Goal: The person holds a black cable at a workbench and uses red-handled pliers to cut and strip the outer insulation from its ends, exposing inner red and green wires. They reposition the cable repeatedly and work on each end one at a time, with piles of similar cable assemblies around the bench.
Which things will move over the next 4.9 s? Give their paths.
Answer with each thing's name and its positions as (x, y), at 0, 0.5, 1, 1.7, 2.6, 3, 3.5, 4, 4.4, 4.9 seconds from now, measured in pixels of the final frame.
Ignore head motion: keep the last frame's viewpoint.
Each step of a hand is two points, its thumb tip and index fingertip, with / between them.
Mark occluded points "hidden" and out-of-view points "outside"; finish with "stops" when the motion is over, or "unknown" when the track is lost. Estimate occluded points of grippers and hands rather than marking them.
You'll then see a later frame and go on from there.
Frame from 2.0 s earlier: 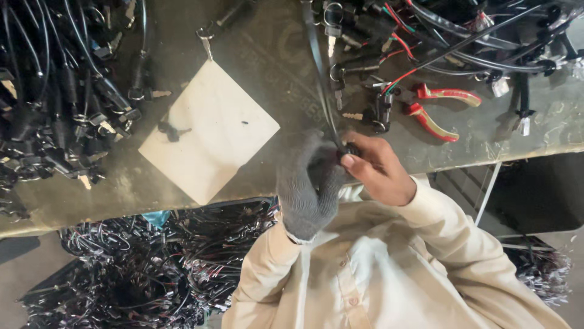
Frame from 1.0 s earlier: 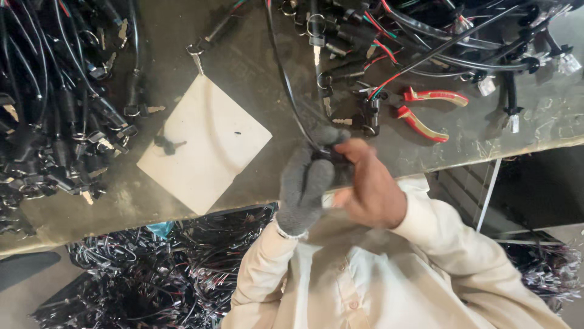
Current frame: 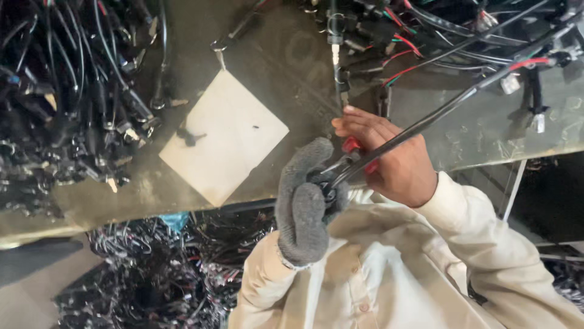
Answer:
red-handled pliers: (360, 154) (361, 165) (363, 177) (358, 176) (349, 142) (352, 140) (353, 133) stops
black cable with key switch: (429, 119) (394, 122) (375, 107) (378, 116) hidden hidden hidden hidden hidden hidden
black cable with key switch: (246, 18) (246, 18) (246, 18) (246, 18) (246, 18) (258, 10) (348, 129) (347, 194) (303, 185) (438, 225)
left hand: (337, 194)/(324, 154) (339, 212)/(323, 158) (333, 192)/(309, 159) (332, 201)/(321, 154) (191, 127)/(158, 107) (278, 31)/(247, 10) (319, 188)/(329, 171) (345, 170)/(356, 154) (290, 207)/(315, 185) (422, 242)/(429, 239)
right hand: (357, 161)/(347, 135) (331, 168)/(354, 152) (350, 176)/(358, 158) (341, 172)/(347, 158) (325, 159)/(345, 119) (326, 154)/(354, 110) (356, 120)/(334, 136) (364, 223)/(349, 213) (328, 201)/(335, 187) (577, 180)/(549, 220)

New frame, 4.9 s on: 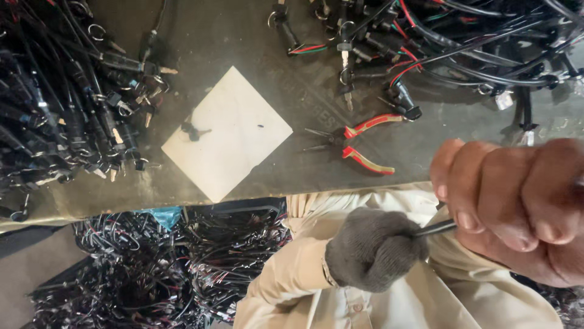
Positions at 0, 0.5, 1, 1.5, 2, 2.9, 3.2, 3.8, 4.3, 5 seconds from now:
red-handled pliers: (354, 142) (354, 142) (354, 142) (354, 142) (354, 142) (354, 142) (357, 143) (364, 169) (362, 171) (363, 180)
black cable with key switch: (436, 228) (293, 100) (238, 154) (269, 115) (297, 126) (284, 83) (304, 95) (400, 123) (366, 99) (377, 104)
left hand: (417, 246)/(424, 244) (310, 159)/(321, 143) (339, 179)/(324, 162) (344, 174)/(331, 149) (359, 197)/(360, 165) (328, 169)/(331, 138) (314, 170)/(320, 149) (353, 203)/(329, 148) (339, 193)/(317, 148) (328, 182)/(318, 159)
right hand: (568, 190)/(540, 227) (332, 173)/(323, 136) (351, 175)/(343, 149) (354, 179)/(344, 152) (355, 192)/(350, 185) (339, 196)/(353, 139) (343, 163)/(363, 128) (348, 167)/(361, 151) (352, 176)/(353, 152) (354, 187)/(364, 169)

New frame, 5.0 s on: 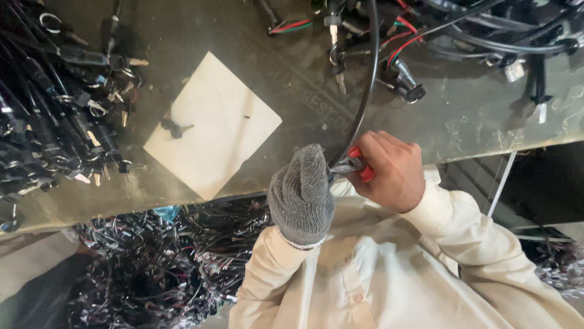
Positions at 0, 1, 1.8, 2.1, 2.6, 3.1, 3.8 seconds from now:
red-handled pliers: (359, 165) (348, 142) (384, 100) stops
black cable with key switch: (315, 21) (315, 21) (353, 88) (318, 190) (307, 183) (438, 224) (248, 166)
left hand: (322, 170)/(309, 148) (267, 156)/(233, 132) (331, 157)/(322, 145) (319, 149)/(323, 128) (302, 201)/(326, 170) (431, 231)/(437, 213) (343, 170)/(339, 151)
right hand: (350, 173)/(360, 154) (347, 146)/(351, 121) (378, 134)/(370, 107) (327, 253)/(310, 248) (322, 195)/(343, 190) (583, 231)/(544, 254) (346, 169)/(338, 157)

